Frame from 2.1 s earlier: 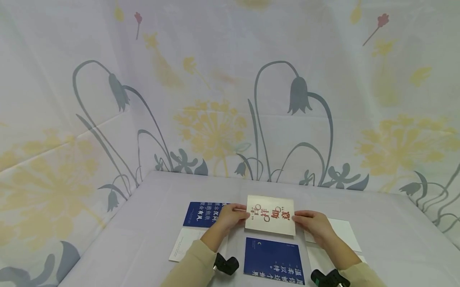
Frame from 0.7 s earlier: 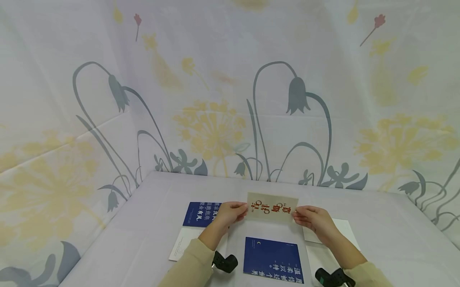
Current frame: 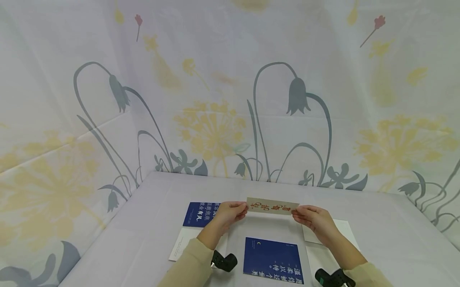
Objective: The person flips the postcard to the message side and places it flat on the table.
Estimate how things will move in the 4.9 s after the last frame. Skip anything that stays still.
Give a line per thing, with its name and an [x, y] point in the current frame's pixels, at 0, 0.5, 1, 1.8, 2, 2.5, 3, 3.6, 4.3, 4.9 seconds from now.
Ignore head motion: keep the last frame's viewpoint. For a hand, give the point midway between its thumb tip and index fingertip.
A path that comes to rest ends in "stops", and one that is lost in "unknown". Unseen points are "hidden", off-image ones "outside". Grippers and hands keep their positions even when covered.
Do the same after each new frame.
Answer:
cream postcard with red lettering: [272, 206] [272, 206] [271, 207] [272, 210] [272, 210] [271, 211] [270, 212] [270, 213] [269, 215] [270, 219]
left hand: [249, 205] [249, 204] [249, 203] [249, 204] [249, 204] [248, 203] [247, 204] [248, 209] [249, 213] [250, 217]
right hand: [296, 207] [297, 208] [297, 208] [298, 208] [297, 208] [295, 209] [296, 209] [295, 213] [294, 218] [294, 222]

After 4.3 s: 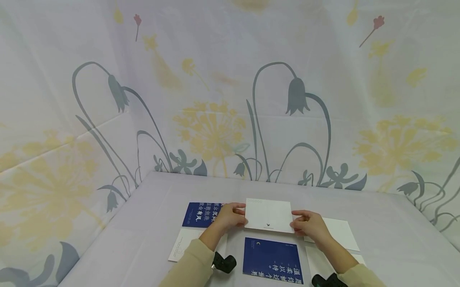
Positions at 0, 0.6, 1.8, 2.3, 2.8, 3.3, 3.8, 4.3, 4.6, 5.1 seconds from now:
left hand: [249, 214] [249, 217] [249, 218] [250, 217] [248, 224] [246, 231] [247, 241] [248, 247] stops
right hand: [293, 218] [293, 222] [293, 224] [291, 224] [290, 230] [290, 236] [293, 246] [298, 257] stops

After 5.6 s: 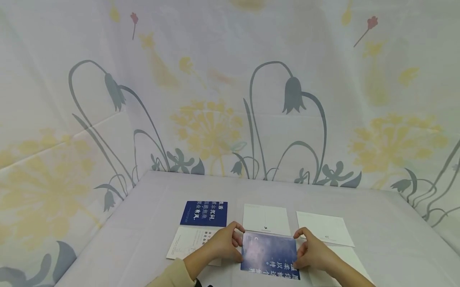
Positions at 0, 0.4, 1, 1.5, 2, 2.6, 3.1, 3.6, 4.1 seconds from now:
blue postcard with crescent moon: [269, 255] [269, 253] [269, 250] [269, 246] [267, 240] [267, 234] stops
left hand: [245, 245] [245, 243] [245, 240] [245, 237] [243, 231] stops
right hand: [295, 250] [295, 253] [295, 252] [296, 249] [294, 241] [295, 235] stops

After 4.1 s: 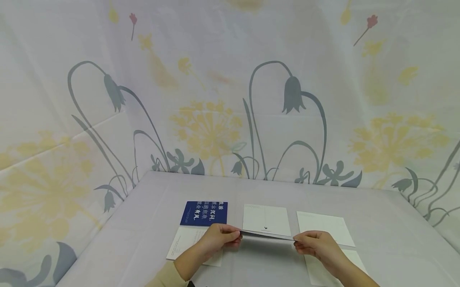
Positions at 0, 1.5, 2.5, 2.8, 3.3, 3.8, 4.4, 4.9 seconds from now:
blue postcard with crescent moon: [267, 235] [268, 246] [267, 253] stops
left hand: [243, 233] [243, 235] [243, 242] [243, 243] [244, 243] [244, 242] [238, 228] [229, 222]
right hand: [294, 237] [295, 238] [294, 244] [295, 246] [295, 248] [293, 245] [283, 233] [272, 226]

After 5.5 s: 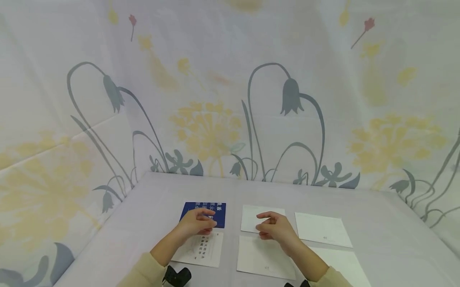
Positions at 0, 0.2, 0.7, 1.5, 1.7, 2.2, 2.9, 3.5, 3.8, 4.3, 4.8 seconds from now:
left hand: [219, 217] [216, 217] [209, 214] [195, 207] [192, 205] [186, 202] stops
right hand: [259, 221] [256, 220] [249, 217] [240, 211] [237, 211] [231, 208] [227, 209] [228, 211] [228, 211] [227, 211] [228, 207]

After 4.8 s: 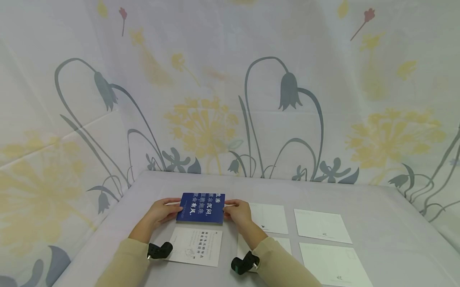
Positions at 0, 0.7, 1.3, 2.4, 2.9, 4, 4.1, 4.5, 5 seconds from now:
left hand: [184, 204] [181, 200] [180, 197] [178, 196] [180, 196] [180, 199] [180, 199] [180, 202] [181, 205]

